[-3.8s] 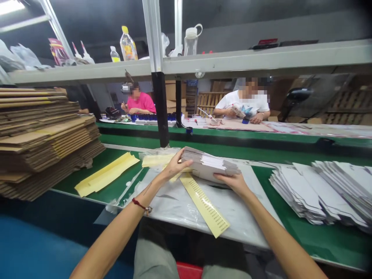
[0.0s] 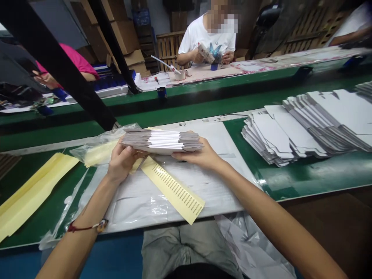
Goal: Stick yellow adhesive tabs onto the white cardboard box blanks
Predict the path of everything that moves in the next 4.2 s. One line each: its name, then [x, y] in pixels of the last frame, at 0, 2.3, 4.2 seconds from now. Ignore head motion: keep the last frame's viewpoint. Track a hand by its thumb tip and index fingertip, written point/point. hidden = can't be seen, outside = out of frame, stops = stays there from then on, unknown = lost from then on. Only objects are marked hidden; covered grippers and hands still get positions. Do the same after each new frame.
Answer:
stack of white cardboard box blanks: [163, 142] [174, 127] [171, 126]
left hand: [133, 145]/[136, 136] [141, 124]/[144, 119] [141, 131]/[151, 126]
right hand: [174, 155]/[177, 139] [180, 124]/[196, 113] unknown

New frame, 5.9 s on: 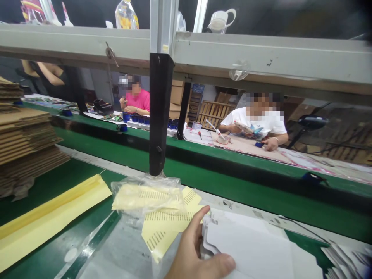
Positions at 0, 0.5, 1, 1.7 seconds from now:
stack of white cardboard box blanks: [256, 252] [265, 257] [263, 263] [253, 252]
left hand: [234, 263]/[206, 208] [231, 265]/[218, 211] [236, 278]/[212, 209] [246, 265]/[216, 201]

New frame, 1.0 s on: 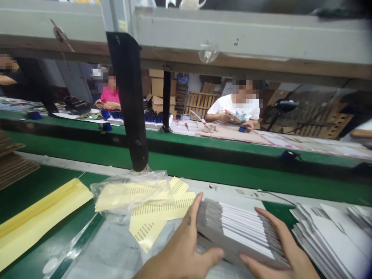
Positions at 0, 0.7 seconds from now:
stack of white cardboard box blanks: [241, 234] [232, 227]
left hand: [218, 252]/[197, 195] [225, 239]/[199, 187]

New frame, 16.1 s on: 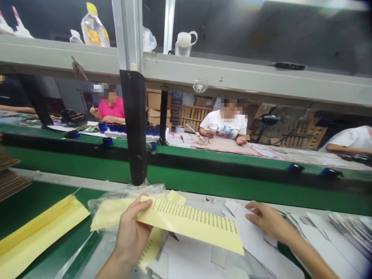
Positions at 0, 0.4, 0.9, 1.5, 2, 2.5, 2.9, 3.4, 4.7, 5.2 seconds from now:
yellow strip of adhesive tabs: [189, 222] [204, 222] [190, 223] [181, 224] [178, 225] [181, 224] [180, 213] [186, 225] [180, 223] [196, 199]
left hand: [156, 198]/[150, 202] [174, 209]/[174, 208] [171, 211]/[173, 211] [172, 211]/[173, 222] [173, 209]/[175, 218] [173, 210]/[177, 211] [176, 212]/[174, 197] [180, 215]/[180, 205] [178, 211]/[183, 219] [180, 220]/[184, 210]
right hand: [252, 210]/[249, 207] [242, 202]/[241, 184] [188, 217]/[181, 213] [185, 218]/[177, 215] [186, 219]/[178, 215] [183, 223]/[180, 216] [185, 220]/[181, 216] [191, 218]/[182, 220] [190, 222]/[183, 219] [192, 211]/[191, 213]

